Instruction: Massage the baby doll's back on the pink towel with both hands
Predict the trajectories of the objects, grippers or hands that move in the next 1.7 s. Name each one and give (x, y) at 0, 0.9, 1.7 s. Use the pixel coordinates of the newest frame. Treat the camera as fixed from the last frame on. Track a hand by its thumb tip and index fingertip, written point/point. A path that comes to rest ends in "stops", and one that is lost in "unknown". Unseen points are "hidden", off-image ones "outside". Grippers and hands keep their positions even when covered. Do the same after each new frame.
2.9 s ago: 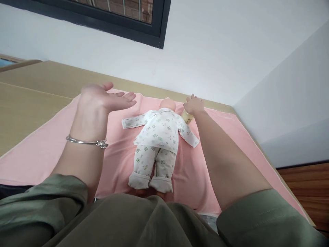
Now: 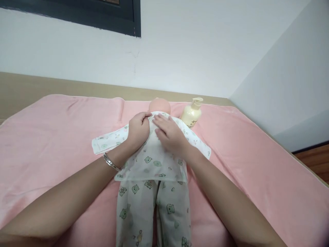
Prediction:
right hand: (157, 128)/(152, 119) (152, 135)/(148, 122) (159, 131)/(165, 119)

